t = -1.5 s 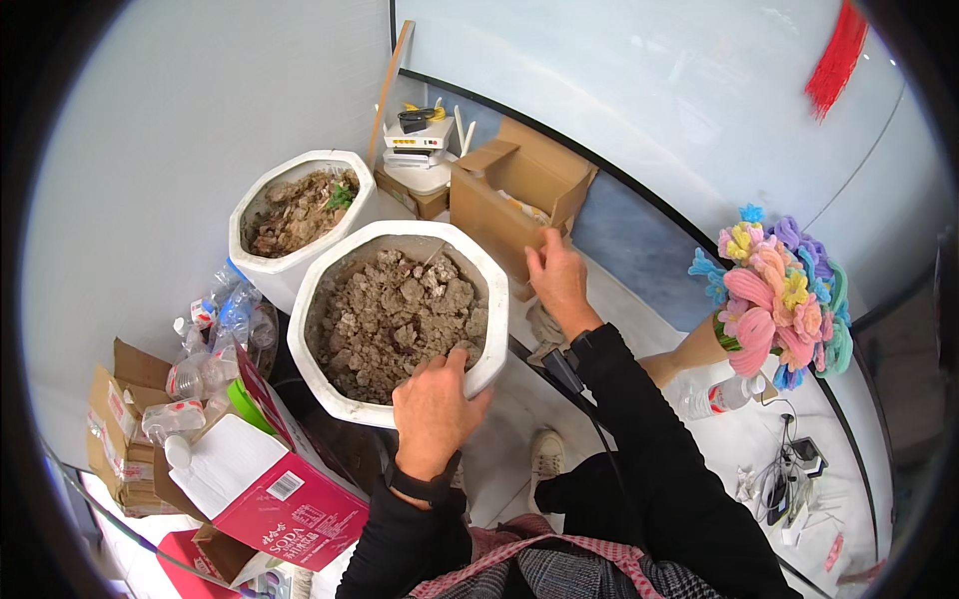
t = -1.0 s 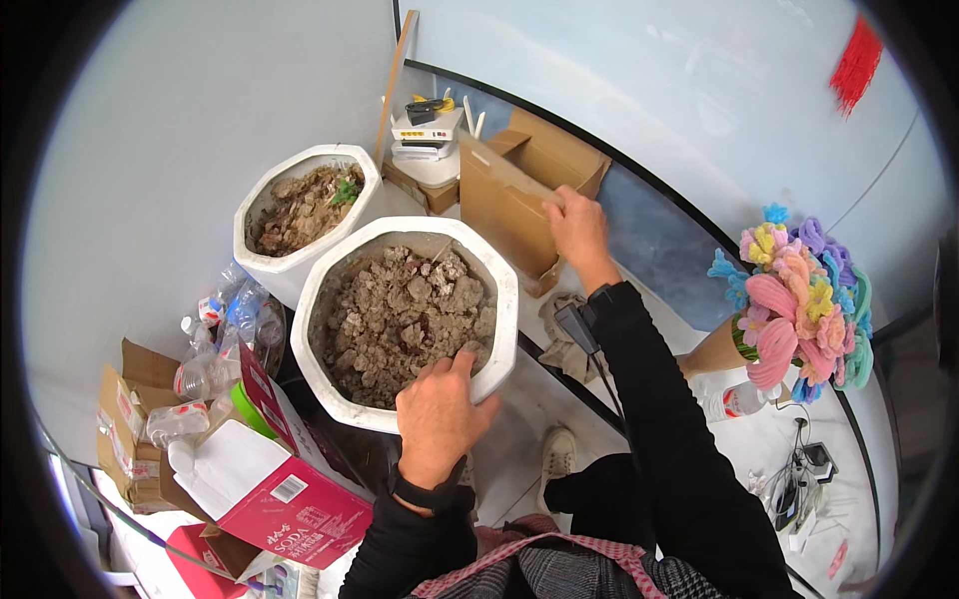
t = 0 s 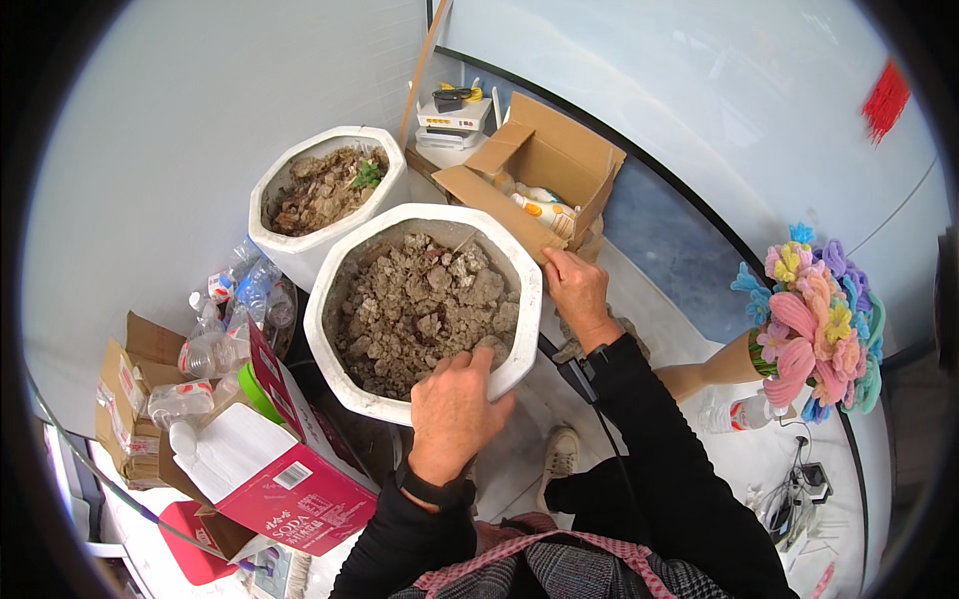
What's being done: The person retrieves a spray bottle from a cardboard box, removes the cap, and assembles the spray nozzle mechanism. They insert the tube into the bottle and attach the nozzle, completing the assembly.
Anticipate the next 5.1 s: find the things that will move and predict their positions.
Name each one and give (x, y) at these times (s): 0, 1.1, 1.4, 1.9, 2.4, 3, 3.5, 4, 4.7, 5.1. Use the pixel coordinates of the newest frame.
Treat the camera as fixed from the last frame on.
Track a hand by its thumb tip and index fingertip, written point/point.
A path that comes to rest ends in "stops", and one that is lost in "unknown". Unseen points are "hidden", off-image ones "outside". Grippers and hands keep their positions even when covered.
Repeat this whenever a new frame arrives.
white, orange and teal detergent bottle: (547, 216) hidden hidden (596, 186) (587, 178) (596, 198) (565, 384) (595, 373) stops
left hand: (508, 393)/(490, 359) (513, 394)/(495, 361) (513, 394)/(494, 363) (513, 392)/(493, 358) (510, 392)/(491, 357) (522, 377)/(497, 339) (535, 368)/(545, 338) (558, 367)/(552, 335) (570, 368)/(551, 336) (573, 368)/(552, 335)
right hand: (548, 262)/(545, 251) (544, 181)/(535, 163) (532, 182)/(532, 182) (594, 188)/(599, 180) (573, 178)/(586, 174) (674, 143)/(664, 129) (662, 237)/(618, 211) (647, 238)/(604, 218) (644, 241)/(597, 222) (644, 242)/(598, 226)

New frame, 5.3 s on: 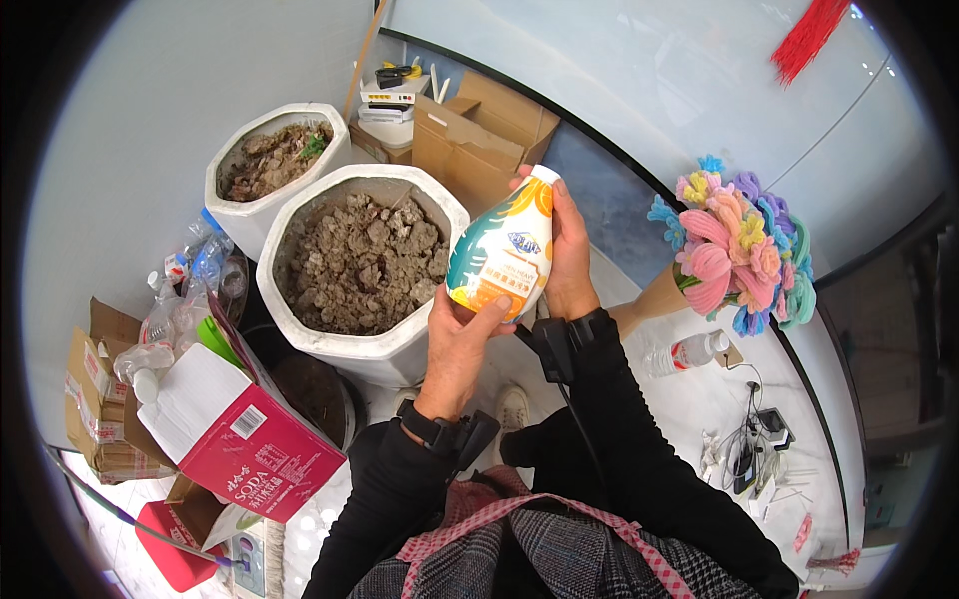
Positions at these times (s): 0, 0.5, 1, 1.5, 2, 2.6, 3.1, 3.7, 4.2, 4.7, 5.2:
white, orange and teal detergent bottle: (502, 249) (504, 248) (502, 249) (502, 248) (502, 248) (500, 249) (501, 248) (502, 247) (504, 248) (504, 248) (521, 239)
left hand: (506, 296)/(484, 276) (507, 295)/(483, 276) (507, 297)/(482, 276) (503, 295)/(481, 277) (490, 285)/(483, 273) (497, 289)/(481, 275) (507, 297)/(480, 277) stops
right hand: (561, 180)/(521, 171) (564, 182)/(523, 174) (562, 182)/(520, 172) (560, 183)/(521, 173) (561, 183)/(522, 172) (558, 183)/(518, 172) (559, 183)/(515, 176) (557, 184)/(505, 182) (552, 185)/(504, 190) (549, 186)/(503, 191) (541, 205)/(538, 194)

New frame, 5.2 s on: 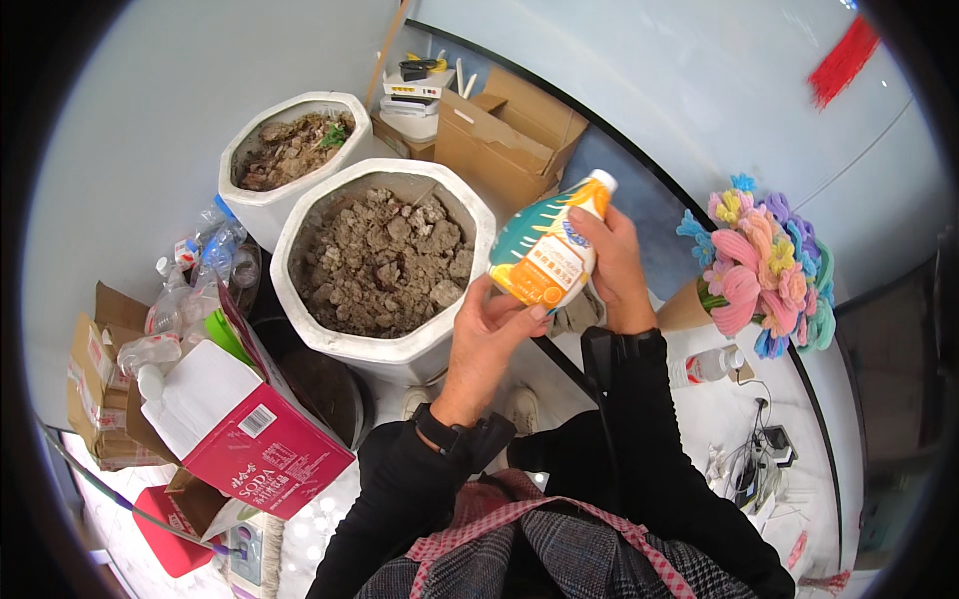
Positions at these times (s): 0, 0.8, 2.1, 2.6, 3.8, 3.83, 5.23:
open brown cardboard box: (506, 142) (506, 142) (489, 140) (499, 141) (518, 159) (521, 163) (529, 174)
white, orange and teal detergent bottle: (548, 246) (515, 113) (528, 197) stops
left hand: (536, 308)/(518, 274) (556, 341)/(553, 326) (535, 331)/(536, 320) (569, 328)/(565, 322) (535, 293)/(527, 280) (534, 293)/(523, 277) (534, 247)/(537, 236)
right hand: (570, 212)/(566, 199) (524, 125)/(541, 107) (487, 209)/(488, 197) (510, 180)/(521, 176) (532, 242)/(530, 231) (532, 246)/(529, 234) (593, 210)/(590, 218)

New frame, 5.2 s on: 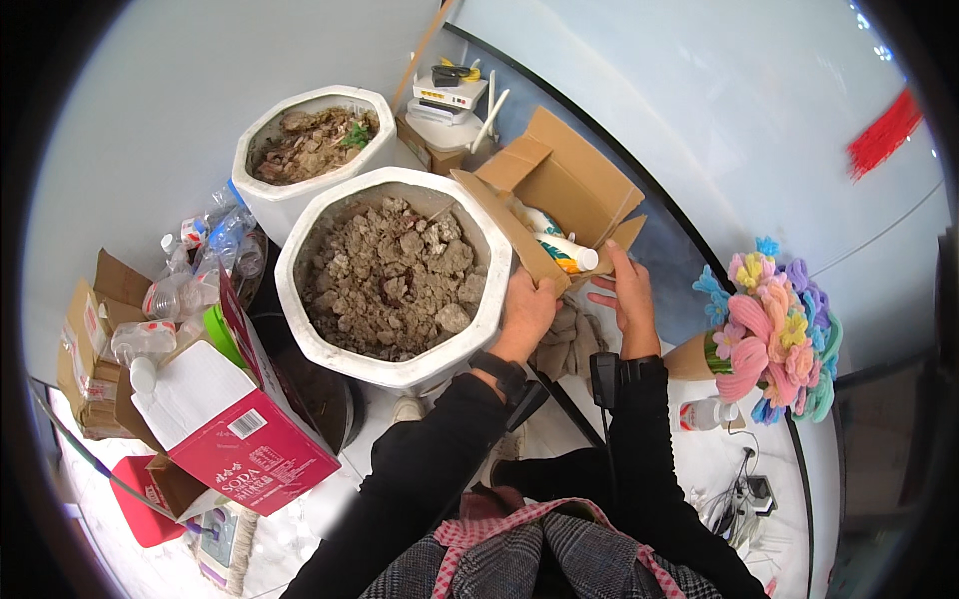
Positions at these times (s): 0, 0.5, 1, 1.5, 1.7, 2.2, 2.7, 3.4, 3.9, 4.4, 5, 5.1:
open brown cardboard box: (551, 202) (551, 203) (560, 201) (557, 174) (556, 150) (421, 142) (321, 157) (280, 120) (273, 156) (265, 148) stops
white, orange and teal detergent bottle: (560, 253) (560, 253) (560, 253) (560, 253) (560, 253) (560, 253) (560, 253) (560, 253) (304, 244) (324, 224) (601, 266) (594, 258)
left hand: (547, 278)/(550, 265) (559, 262)/(546, 250) (566, 267)/(570, 251) (575, 284)/(583, 247) (579, 296)/(593, 257) (482, 332)/(503, 284) (363, 313)/(372, 260) (299, 265)/(302, 221) (321, 322)/(302, 271) (314, 303)/(303, 253) (321, 299)/(310, 248) (322, 298)/(315, 251)
right hand: (611, 248)/(605, 254) (600, 260)/(594, 258) (616, 266)/(612, 259) (659, 271)/(656, 256) (681, 283)/(680, 262) (637, 284)/(638, 234) (499, 254)/(496, 214) (425, 183)/(444, 147) (350, 291)/(346, 226) (430, 253)/(463, 194) (640, 233)/(655, 222) (619, 229)/(636, 218)

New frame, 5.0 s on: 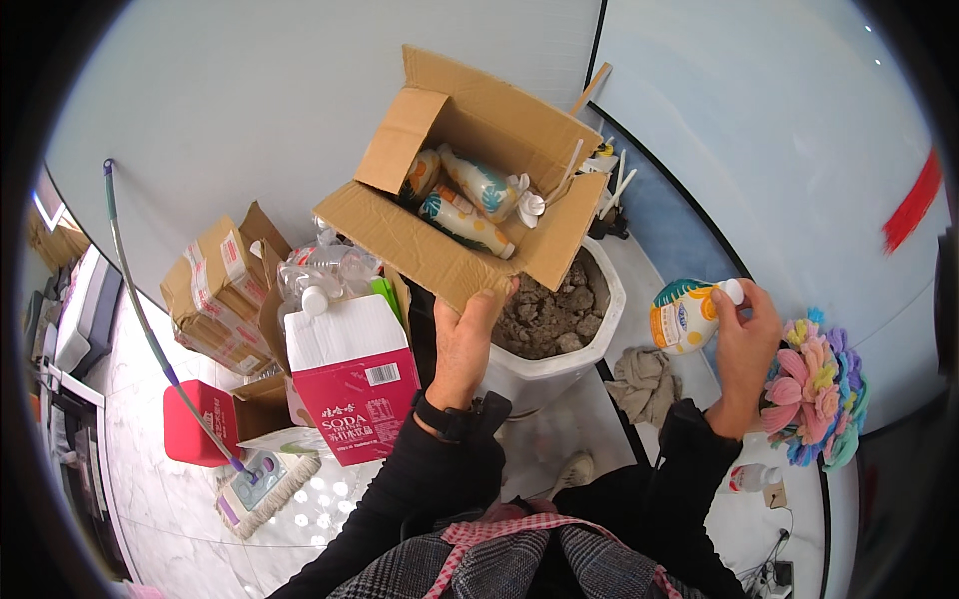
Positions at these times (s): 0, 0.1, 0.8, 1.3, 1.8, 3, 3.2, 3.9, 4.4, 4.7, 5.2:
open brown cardboard box: (468, 177) (468, 177) (468, 178) (466, 177) (464, 175) (455, 148) (453, 150) (472, 161) (490, 145) (458, 145) (459, 140)
white, orange and teal detergent bottle: (689, 316) (685, 314) (637, 331) (624, 335) (630, 330) stops
left hand: (491, 292)/(487, 256) (491, 292)/(491, 259) (492, 294)/(501, 273) (490, 294)/(497, 270) (483, 280)/(491, 255) (389, 107)/(396, 115) (387, 105)/(384, 92) (452, 208)/(468, 185) (460, 166)/(468, 159) (406, 120)/(416, 98) (416, 127)/(413, 97)
right hand: (719, 295)/(732, 288) (707, 294)/(721, 287) (647, 311)/(660, 307) (631, 315)/(645, 311) (638, 314)/(655, 301) (628, 270)/(631, 256) (596, 270)/(602, 250) (490, 274)/(497, 258) (504, 235)/(488, 221) (486, 240)/(483, 211) (510, 254)/(499, 233)

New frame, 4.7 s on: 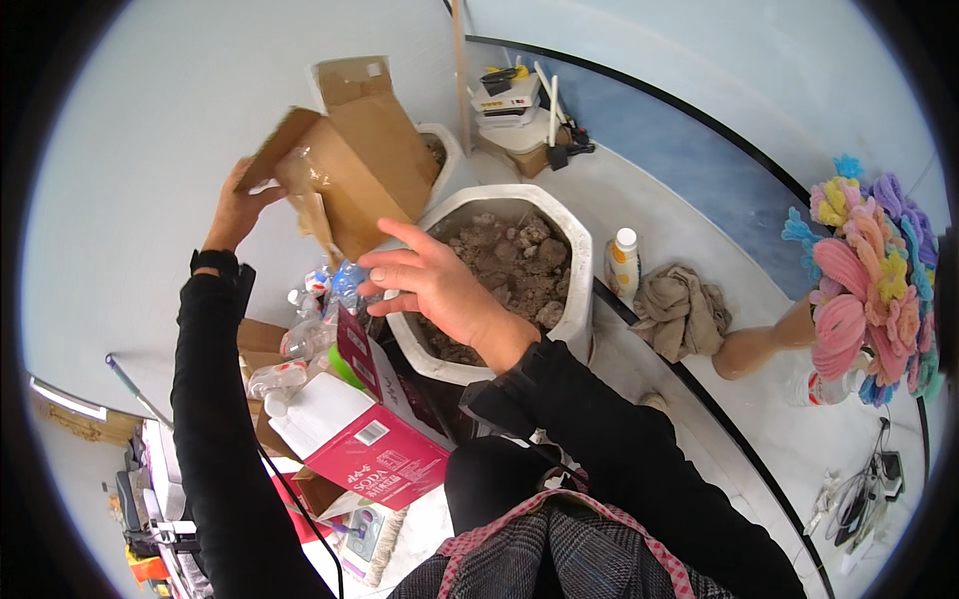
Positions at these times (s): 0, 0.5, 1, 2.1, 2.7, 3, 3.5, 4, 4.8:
open brown cardboard box: (354, 165) (358, 157) (364, 182) stops
beige cleaning rag: (680, 311) (680, 311) (680, 311) (674, 308) (667, 363) (544, 328) (593, 253) (563, 359) (395, 372)
left hand: (284, 181)/(281, 156) (303, 177)/(286, 152) (356, 194)/(359, 180) (583, 345)/(571, 346) (602, 372)/(595, 371) (509, 346)/(499, 348) (508, 341)/(498, 338) (480, 325)/(472, 323) (457, 416)/(431, 422)
right hand: (381, 268)/(387, 226) (416, 267)/(404, 244) (459, 312)/(445, 306) (678, 292)/(700, 277) (694, 343)/(712, 313) (569, 327)/(585, 287) (598, 200)/(605, 176) (598, 309)/(601, 267) (420, 336)/(422, 325)

